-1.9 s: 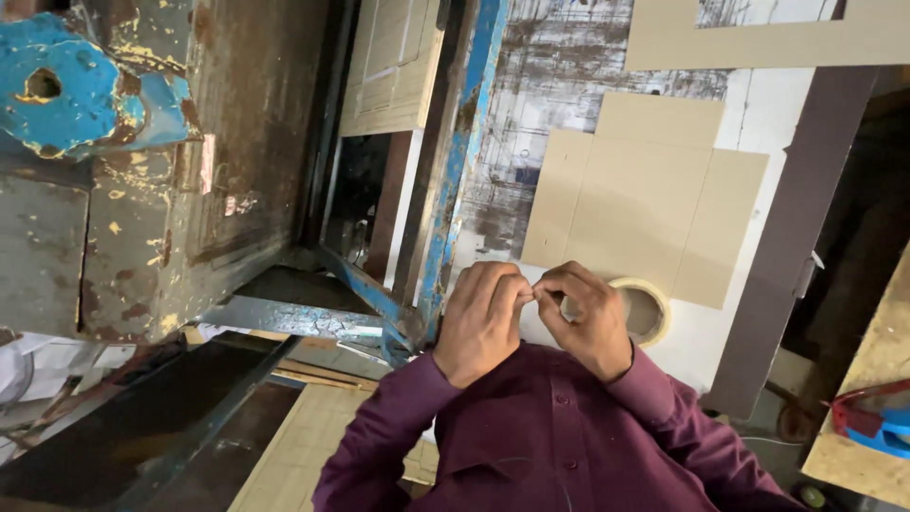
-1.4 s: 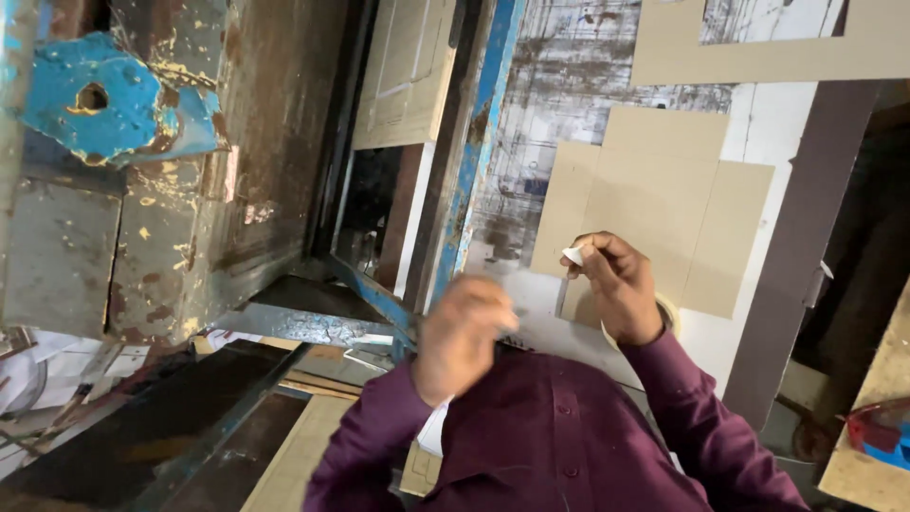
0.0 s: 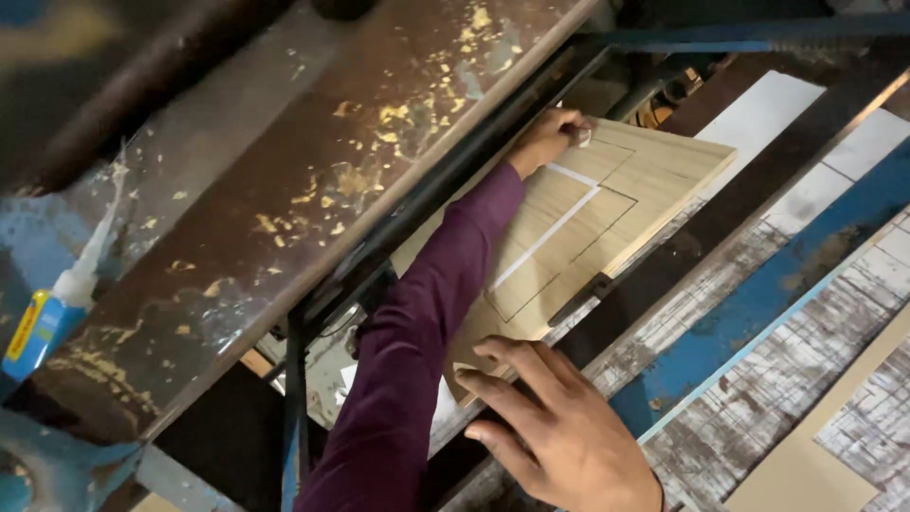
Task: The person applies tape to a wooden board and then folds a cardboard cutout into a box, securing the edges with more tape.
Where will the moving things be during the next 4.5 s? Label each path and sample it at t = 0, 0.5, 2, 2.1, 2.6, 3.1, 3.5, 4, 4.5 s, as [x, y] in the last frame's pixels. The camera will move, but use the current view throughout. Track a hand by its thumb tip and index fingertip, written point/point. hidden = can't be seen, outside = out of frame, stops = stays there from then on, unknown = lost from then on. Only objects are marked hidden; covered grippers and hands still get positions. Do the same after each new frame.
small piece of masking tape: [465, 368] [466, 374] [457, 388] [458, 388] [464, 395] [467, 386] [469, 379] [465, 371] [460, 371]
left hand: [582, 132]/[591, 126] [580, 117]/[583, 114] [562, 156]/[585, 146] [562, 156]/[585, 143] [552, 143]/[570, 129] [577, 166]/[593, 154] [542, 151]/[562, 137] [554, 144]/[577, 117] [584, 133]/[582, 128]
right hand: [468, 435]/[463, 379] [467, 445]/[461, 390] [462, 458]/[455, 402] [463, 458]/[456, 403] [474, 464]/[453, 411] [478, 443]/[470, 374] [478, 451]/[459, 392] [464, 439]/[462, 386] [459, 440]/[458, 388]

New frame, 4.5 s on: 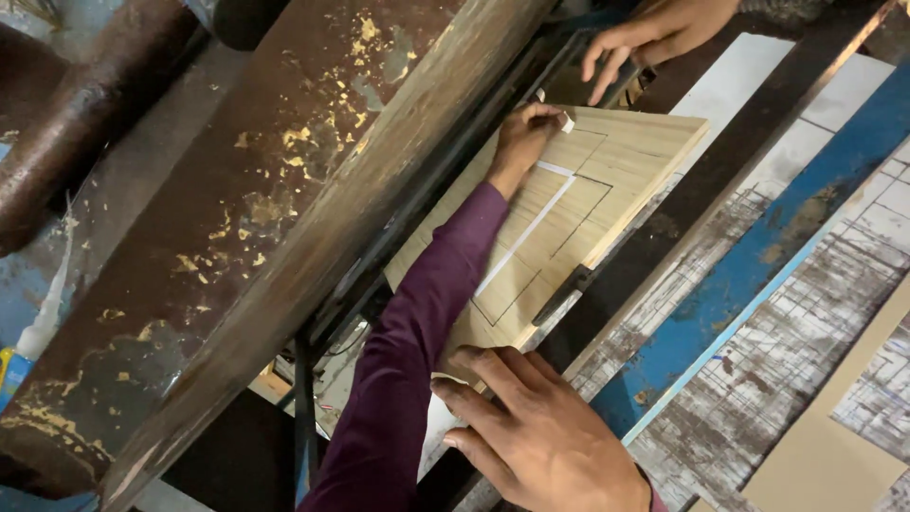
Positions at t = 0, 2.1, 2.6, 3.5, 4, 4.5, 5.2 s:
small piece of masking tape: [444, 375] hidden [461, 354] [444, 355] [440, 358] [437, 314] [431, 323]
left hand: [565, 118]/[562, 114] [554, 166]/[557, 160] [542, 139]/[573, 115] [533, 144]/[567, 116] [530, 140]/[558, 130] [417, 330]/[436, 309] [425, 320]/[415, 320]

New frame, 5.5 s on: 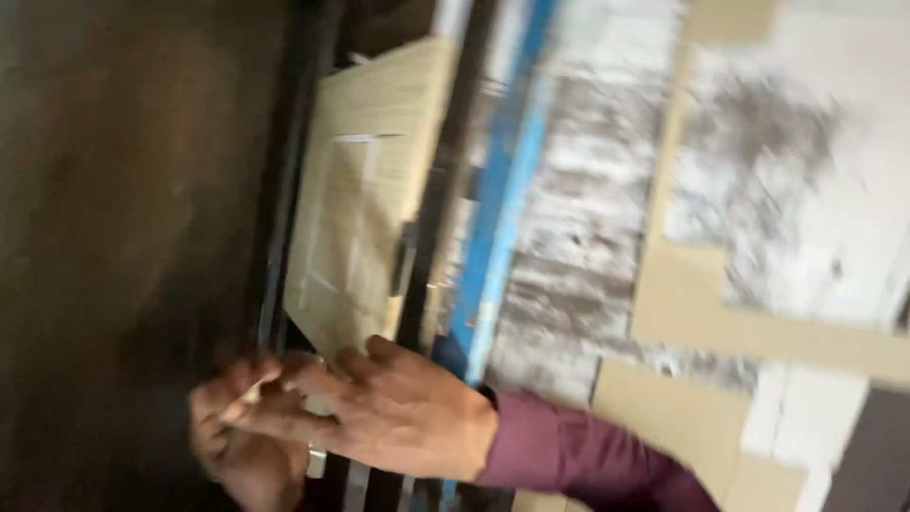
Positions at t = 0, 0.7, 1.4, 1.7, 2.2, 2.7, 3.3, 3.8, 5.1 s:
cross-shaped cardboard box cutout: [668, 441] [668, 441] [668, 441] [697, 448] [778, 511] [805, 497] [758, 469] [754, 511] outside
small piece of masking tape: [250, 394] [413, 428] [525, 451] [560, 452] outside outside outside outside outside
left hand: [250, 397]/[243, 390] outside outside/[528, 455] outside/[554, 443] outside outside outside outside outside
right hand: [328, 409]/[237, 403] outside/[360, 511] outside outside outside outside outside outside outside

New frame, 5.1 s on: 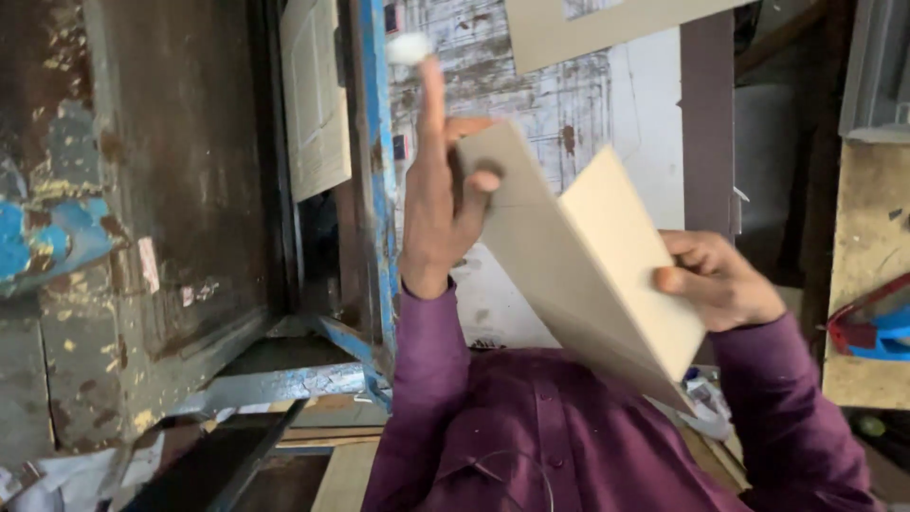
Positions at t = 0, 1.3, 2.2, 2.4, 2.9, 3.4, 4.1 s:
cross-shaped cardboard box cutout: [590, 270] [569, 224] [548, 247] [549, 247] [559, 223] [597, 205] [673, 205]
small piece of masking tape: [408, 48] hidden hidden hidden hidden [446, 166] [425, 213]
left hand: [500, 179]/[423, 76] [493, 202]/[501, 186] [506, 209]/[525, 198] [508, 215]/[527, 202] [491, 209]/[495, 190] [470, 223]/[451, 175] [465, 250]/[417, 229]
right hand: [661, 273]/[626, 251] [670, 236]/[627, 205] [620, 265]/[586, 228] [617, 260]/[581, 222] [657, 224]/[612, 183] [729, 210]/[713, 188] [788, 242]/[795, 229]

